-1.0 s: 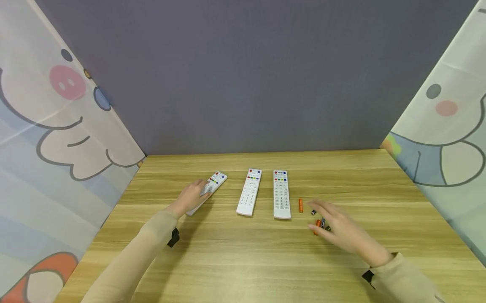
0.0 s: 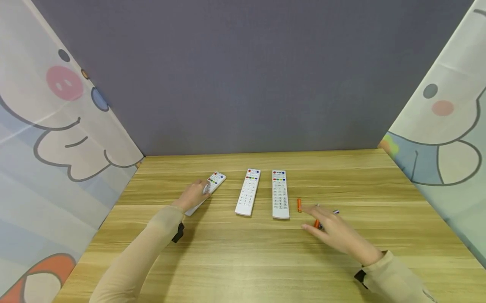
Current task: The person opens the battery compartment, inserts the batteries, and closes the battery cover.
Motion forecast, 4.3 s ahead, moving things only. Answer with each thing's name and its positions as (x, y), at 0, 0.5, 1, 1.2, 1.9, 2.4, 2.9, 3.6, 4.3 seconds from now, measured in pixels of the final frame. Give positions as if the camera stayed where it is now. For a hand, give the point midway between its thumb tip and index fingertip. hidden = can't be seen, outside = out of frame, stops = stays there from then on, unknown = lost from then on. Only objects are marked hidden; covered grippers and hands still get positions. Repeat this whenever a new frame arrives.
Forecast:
white remote control: (207, 191) (207, 192) (207, 191) (209, 191) (218, 189) (228, 188) (237, 188) (242, 191) (245, 194)
left hand: (207, 191) (209, 192) (209, 187) (210, 187) (217, 183) (225, 182) (232, 182) (235, 185) (238, 189)
right hand: (304, 221) (299, 223) (292, 223) (290, 223) (277, 224) (270, 224) (264, 220) (259, 217) (256, 219)

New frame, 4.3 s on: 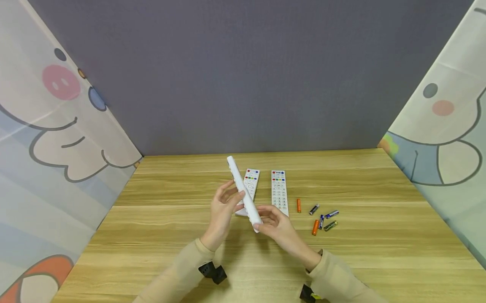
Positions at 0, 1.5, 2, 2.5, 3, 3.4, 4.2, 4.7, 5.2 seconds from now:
white remote control: (245, 194) (248, 200) (248, 202) (247, 206) (246, 207) (246, 207) (246, 209) stops
white battery cover: hidden (263, 217) (264, 217) (263, 221) (263, 222) (262, 222) (263, 224) stops
left hand: (237, 190) (225, 184) (224, 186) (225, 190) (224, 192) (223, 191) (224, 192) stops
right hand: (255, 220) (264, 229) (266, 232) (266, 236) (266, 237) (264, 234) (254, 228) (254, 232) (255, 234)

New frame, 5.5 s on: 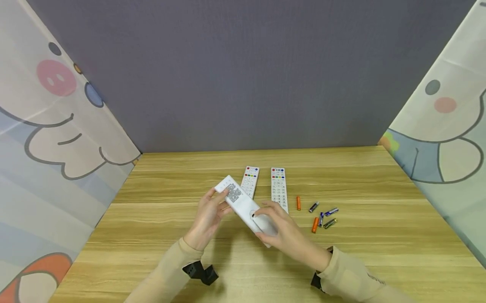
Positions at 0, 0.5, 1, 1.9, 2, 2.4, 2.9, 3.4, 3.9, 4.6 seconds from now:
white remote control: (245, 209) (246, 208) (247, 210) (240, 211) (238, 212) (233, 213) (227, 215) stops
white battery cover: (264, 223) (267, 221) (269, 221) (291, 203) (295, 199) (316, 194) (332, 196) (338, 197) stops
left hand: (225, 190) (223, 190) (224, 191) (215, 193) (213, 194) (208, 196) stops
right hand: (255, 229) (259, 224) (261, 223) (291, 205) (296, 202) (317, 197) (333, 198) (340, 201) stops

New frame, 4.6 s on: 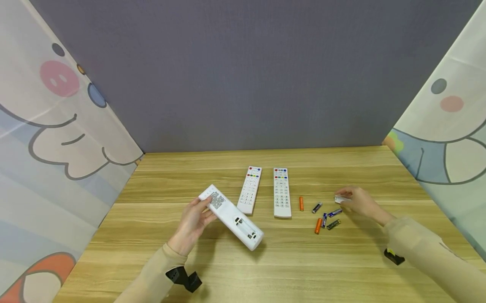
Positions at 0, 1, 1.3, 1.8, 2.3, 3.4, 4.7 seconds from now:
white remote control: (232, 216) (230, 216) (230, 216) (230, 216) (231, 217) (232, 218) (244, 214)
dark green battery: (333, 225) (333, 225) (333, 225) (333, 225) (333, 225) (329, 221) (300, 220)
left hand: (208, 199) (206, 199) (206, 199) (206, 199) (207, 200) (208, 201) (220, 198)
right hand: (342, 202) (339, 221) (338, 226) (338, 229) (336, 230) (333, 227) (303, 227)

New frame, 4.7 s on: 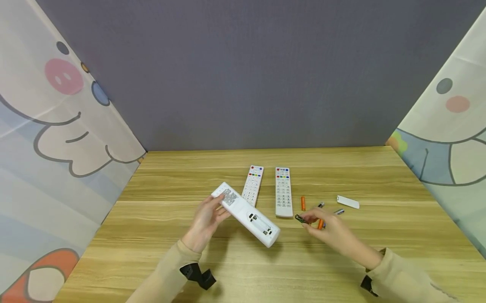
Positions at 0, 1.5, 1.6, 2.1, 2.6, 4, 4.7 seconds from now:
white remote control: (245, 213) (253, 212) stops
dark green battery: (301, 220) (274, 222) (274, 222) stops
left hand: (221, 197) (230, 196) stops
right hand: (305, 226) (277, 232) (277, 232) (274, 232) (279, 228) stops

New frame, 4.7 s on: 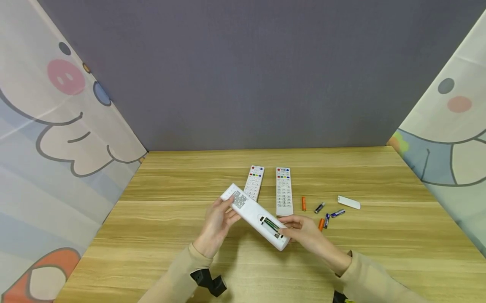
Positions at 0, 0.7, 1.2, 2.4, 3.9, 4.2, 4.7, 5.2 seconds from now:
dark green battery: (272, 225) (271, 229) (270, 230) (268, 232) stops
right hand: (279, 230) (278, 234) (289, 235) (320, 213) (322, 211) (322, 212) (323, 211) (324, 208)

